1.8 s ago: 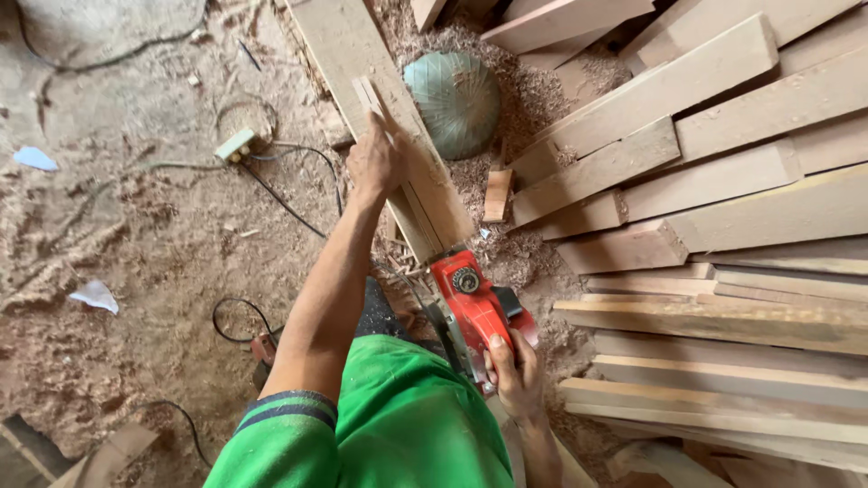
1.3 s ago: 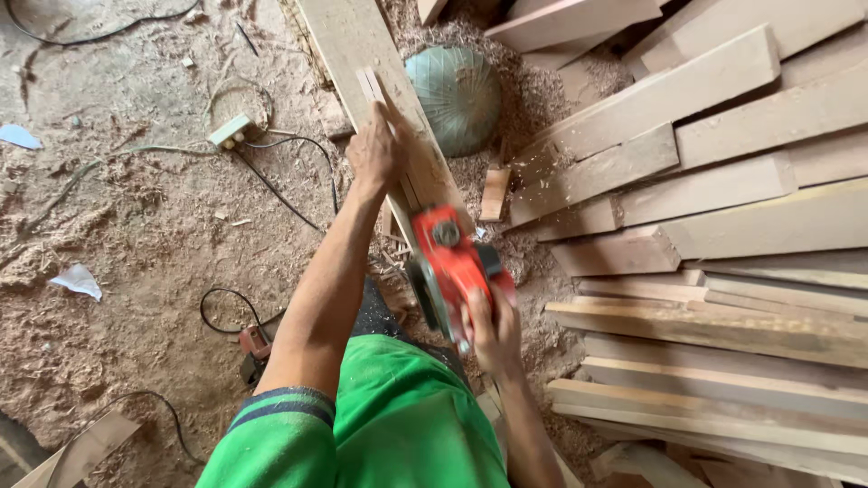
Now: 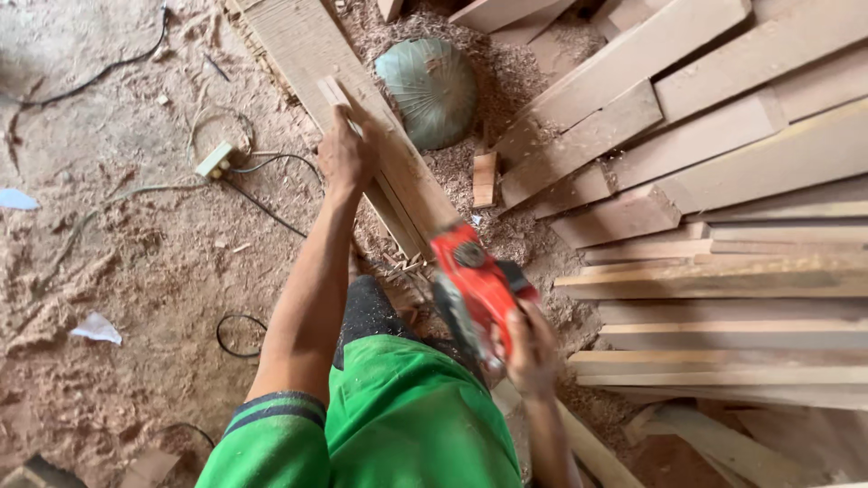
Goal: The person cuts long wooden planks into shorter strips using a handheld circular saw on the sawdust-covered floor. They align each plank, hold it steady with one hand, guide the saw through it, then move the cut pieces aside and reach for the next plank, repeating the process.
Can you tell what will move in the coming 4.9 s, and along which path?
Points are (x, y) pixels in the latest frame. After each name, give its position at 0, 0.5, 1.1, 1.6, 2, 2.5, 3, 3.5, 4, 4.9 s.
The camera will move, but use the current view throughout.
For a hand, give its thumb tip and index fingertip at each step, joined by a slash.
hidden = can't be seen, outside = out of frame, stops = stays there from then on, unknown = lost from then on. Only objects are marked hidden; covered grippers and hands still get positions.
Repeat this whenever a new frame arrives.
red electric hand planer: (481, 291) (560, 348) (477, 304) (422, 250) (527, 341) (505, 386) (487, 346) (495, 327) stops
bunch of short wooden strips: (377, 176) (367, 168) (374, 173) (364, 152) (366, 173) (352, 163) (322, 157) (280, 168) (301, 170) (375, 180)
left hand: (364, 123)/(350, 113) (335, 115)/(328, 109) (367, 124)/(349, 118) (359, 119)/(341, 108) (373, 137)/(329, 110) (385, 162)/(333, 116) (342, 173)/(289, 137) (310, 166)/(258, 130) (315, 167)/(281, 138) (323, 126)/(342, 102)
right hand: (513, 313)/(498, 314) (591, 357)/(579, 354) (498, 342)/(488, 337) (447, 280)/(439, 263) (541, 349)/(536, 345) (524, 369)/(512, 381) (494, 317)/(491, 327) (494, 315)/(490, 322) (471, 299)/(467, 297) (421, 257)/(419, 265)

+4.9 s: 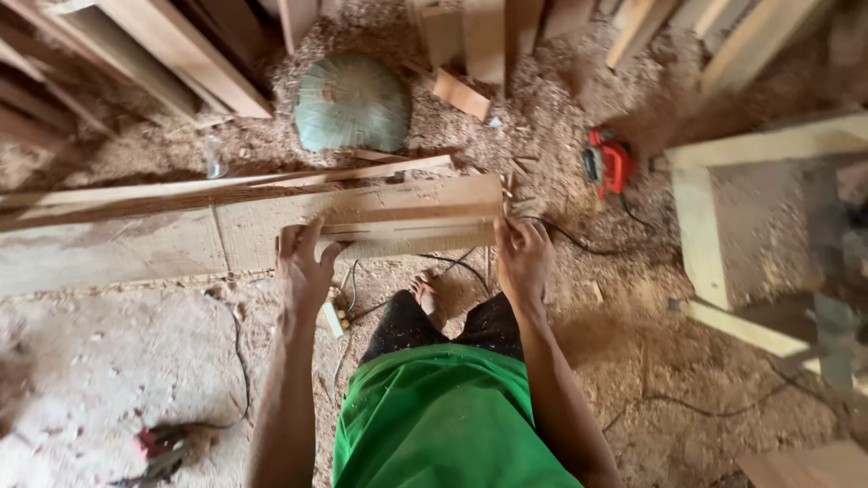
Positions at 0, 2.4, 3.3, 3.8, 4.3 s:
bunch of short wooden strips: (407, 226) (330, 229) (446, 212) (469, 212) (468, 206)
dark red handheld circular saw: hidden (548, 375) (567, 335) (529, 314) (509, 290)
left hand: (338, 246)/(324, 220) (319, 240)/(298, 228) (390, 217)/(398, 212) (409, 233)/(424, 215) (420, 224)/(418, 219)
right hand: (501, 222)/(508, 226) (520, 356)/(523, 347) (556, 386)/(580, 353) (509, 365)/(534, 320) (463, 323)/(489, 296)

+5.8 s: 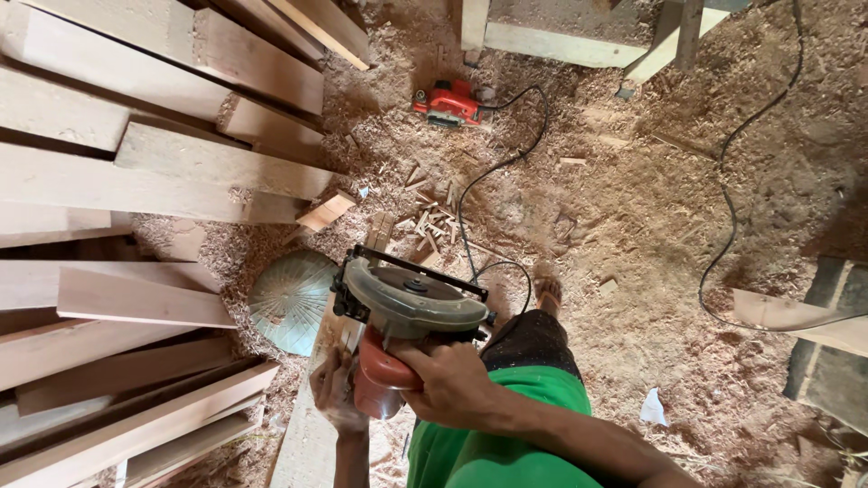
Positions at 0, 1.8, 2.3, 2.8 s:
bunch of short wooden strips: (355, 301) hidden hidden (344, 366)
dark red handheld circular saw: (404, 319) (655, 184) (594, 207) (587, 217)
right hand: (405, 387)/(387, 347) (620, 220)/(621, 216) (581, 247)/(583, 237) (573, 324)/(561, 319)

